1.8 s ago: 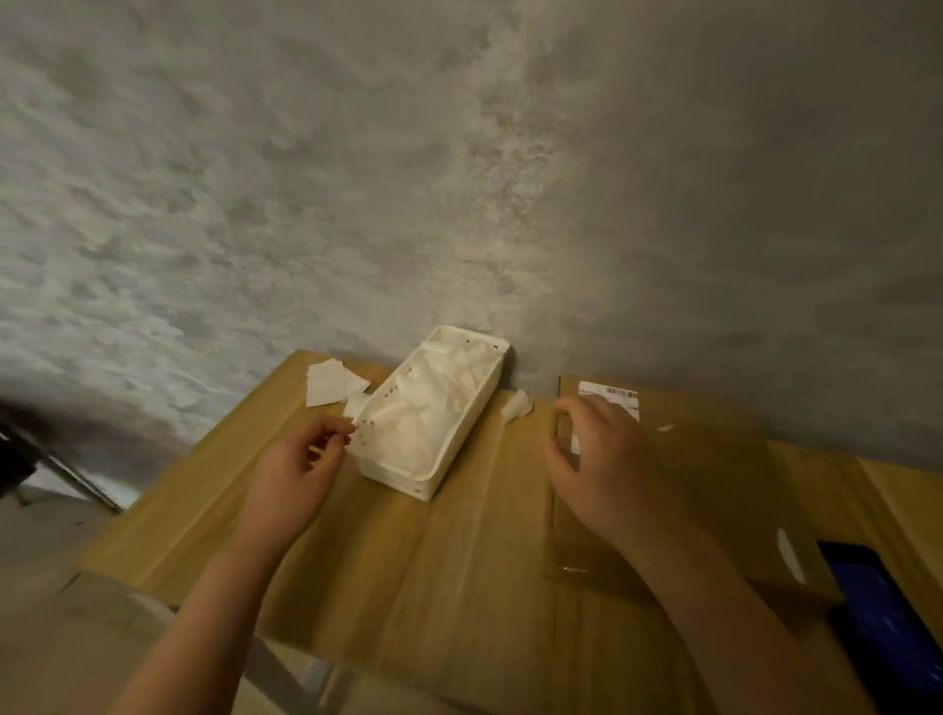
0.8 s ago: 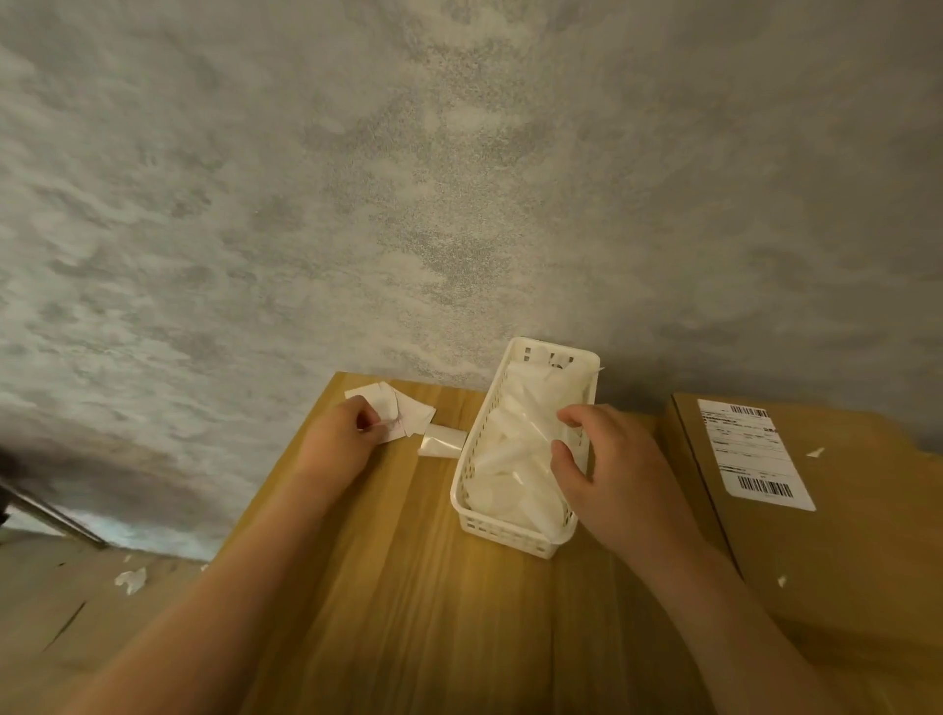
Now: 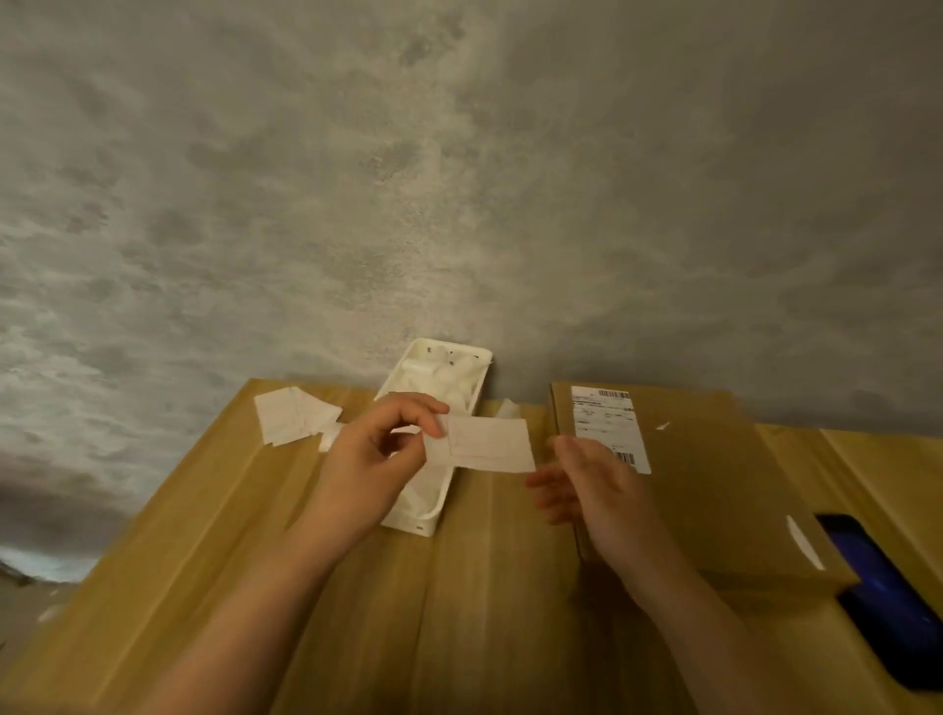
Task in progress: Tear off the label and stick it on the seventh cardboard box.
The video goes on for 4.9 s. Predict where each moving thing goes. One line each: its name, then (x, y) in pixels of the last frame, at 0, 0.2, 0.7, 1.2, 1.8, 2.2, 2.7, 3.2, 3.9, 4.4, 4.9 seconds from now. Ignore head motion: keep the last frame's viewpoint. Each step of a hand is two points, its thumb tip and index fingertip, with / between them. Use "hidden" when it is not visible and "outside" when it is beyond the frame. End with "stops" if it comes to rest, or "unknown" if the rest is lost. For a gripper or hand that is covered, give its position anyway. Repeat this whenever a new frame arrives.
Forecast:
white sticker label with red print: (480, 442) (567, 485) (671, 510) (668, 523) (670, 524) (670, 528) (662, 521) (652, 505) (663, 498) stops
left hand: (425, 440)/(440, 436) (511, 470)/(525, 474) (575, 486)/(596, 492) (577, 490)/(592, 507) (580, 487)/(593, 512) (581, 498)/(594, 519) (647, 527)/(651, 530) (641, 524)/(643, 528) (646, 533)/(660, 540) (643, 535)/(659, 543) (638, 534)/(657, 543)
right hand: (562, 437)/(538, 445) (613, 477)/(589, 478) (710, 514)/(695, 488) (714, 533)/(687, 498) (717, 533)/(691, 498) (714, 530)/(680, 497) (674, 547)/(662, 541) (665, 555)/(648, 536) (673, 542)/(659, 518) (669, 545)/(654, 519) (664, 550)/(652, 518)

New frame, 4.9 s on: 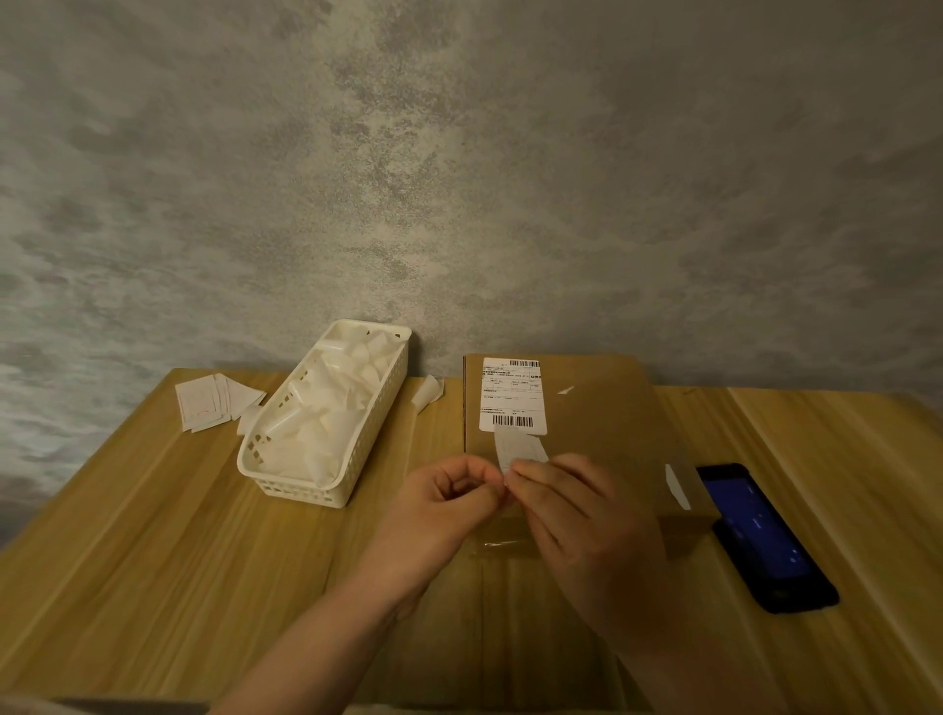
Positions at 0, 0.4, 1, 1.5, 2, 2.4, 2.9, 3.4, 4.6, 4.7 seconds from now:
white sticker label with red print: (522, 454) (521, 454) (496, 459) (501, 470) (502, 457) (501, 455) (497, 450) (453, 441) (496, 379) (489, 375)
left hand: (501, 484)/(514, 490) (501, 484)/(511, 489) (500, 487)/(509, 493) (506, 488)/(525, 491) (506, 488)/(520, 487) (503, 485)/(512, 489) (497, 487)/(504, 495) (489, 502)/(494, 501) (320, 302)/(319, 314) (335, 306)/(327, 317)
right hand: (520, 496)/(516, 469) (519, 493)/(509, 472) (518, 501)/(511, 475) (524, 491)/(521, 464) (519, 489)/(516, 464) (516, 493)/(511, 466) (511, 500)/(500, 472) (493, 507)/(489, 497) (526, 360)/(509, 370) (515, 360)/(500, 369)

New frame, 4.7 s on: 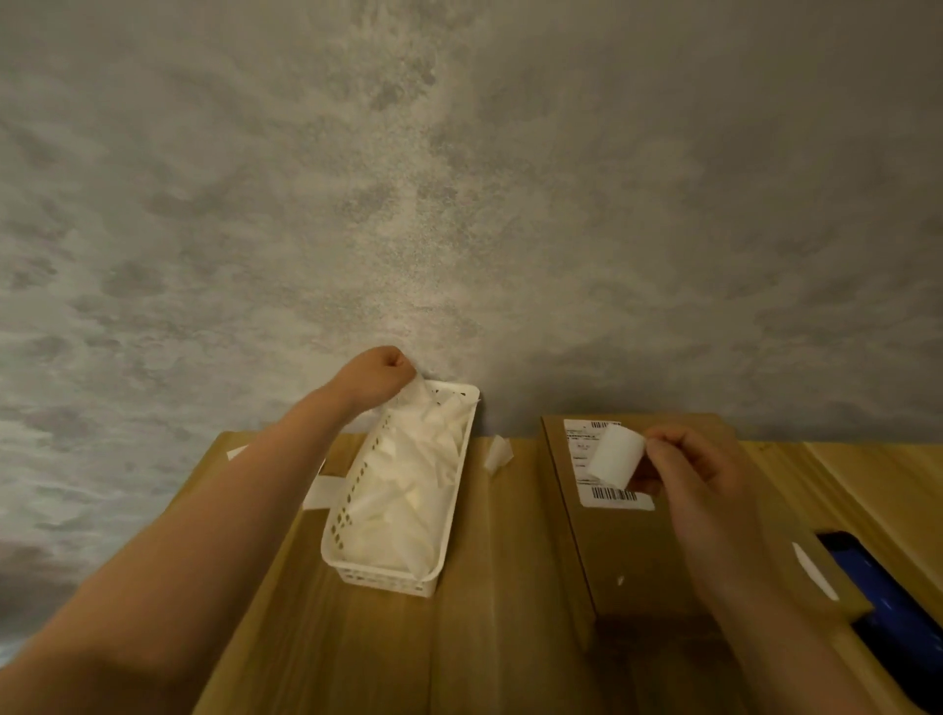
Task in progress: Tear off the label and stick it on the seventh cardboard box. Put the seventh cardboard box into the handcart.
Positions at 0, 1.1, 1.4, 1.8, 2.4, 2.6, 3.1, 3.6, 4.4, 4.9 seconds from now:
brown cardboard box with barcode: (681, 516) (681, 516) (681, 516) (681, 516) (681, 516) (681, 516) (681, 516) (696, 519) (675, 516) outside
white sticker label with red print: (617, 456) (647, 490) (706, 491) (749, 523) (747, 569) (745, 568) (746, 570) (755, 571) (759, 612) outside
translucent label backing paper: (411, 395) (431, 376) (431, 376) (431, 376) (431, 376) (431, 376) (431, 376) (431, 376) (431, 376) hidden
left hand: (408, 369)/(402, 381) (674, 529)/(655, 504) (659, 487)/(659, 492) (705, 503)/(693, 538) (717, 547)/(692, 554) (713, 551)/(688, 555) (717, 598)/(701, 559) (632, 528)/(599, 483) (557, 567)/(567, 559) unknown
right hand: (647, 439)/(632, 449) (677, 484)/(659, 478) (806, 468)/(797, 474) (799, 513)/(799, 535) (774, 560)/(818, 589) (770, 563)/(825, 593) (808, 579)/(777, 546) (843, 547)/(829, 516) (860, 550)/(823, 540) unknown

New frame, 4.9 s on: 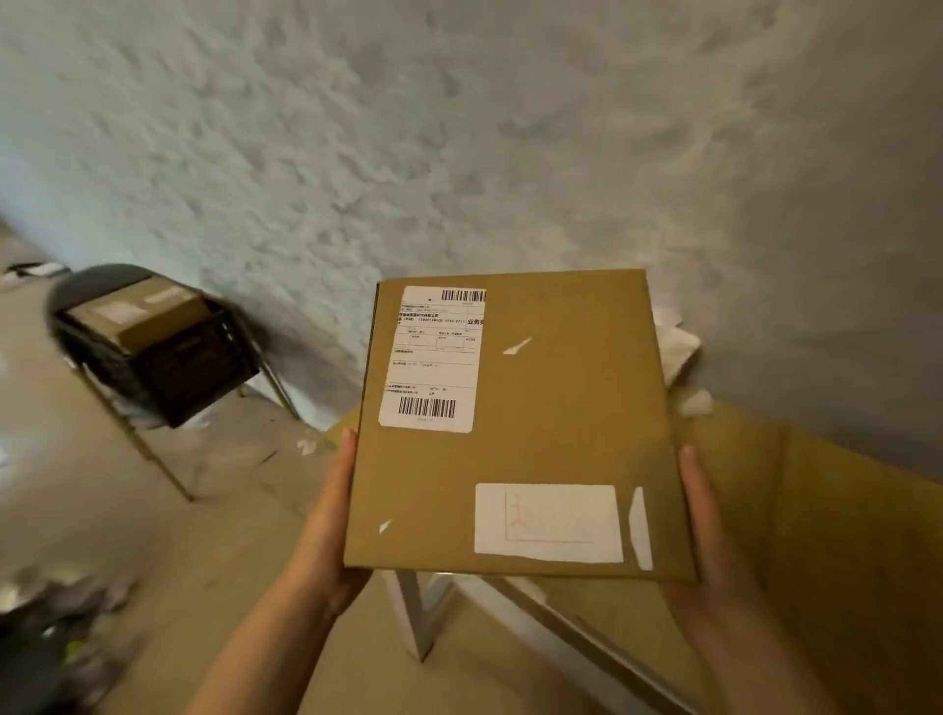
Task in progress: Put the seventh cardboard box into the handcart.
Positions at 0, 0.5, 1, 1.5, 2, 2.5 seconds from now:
brown cardboard box with barcode: (455, 467) (116, 435) (43, 347) (32, 292) (56, 251) (106, 282)
white sticker label with red print: (478, 549) (122, 493) (67, 362) (52, 299) (73, 256) (123, 279)

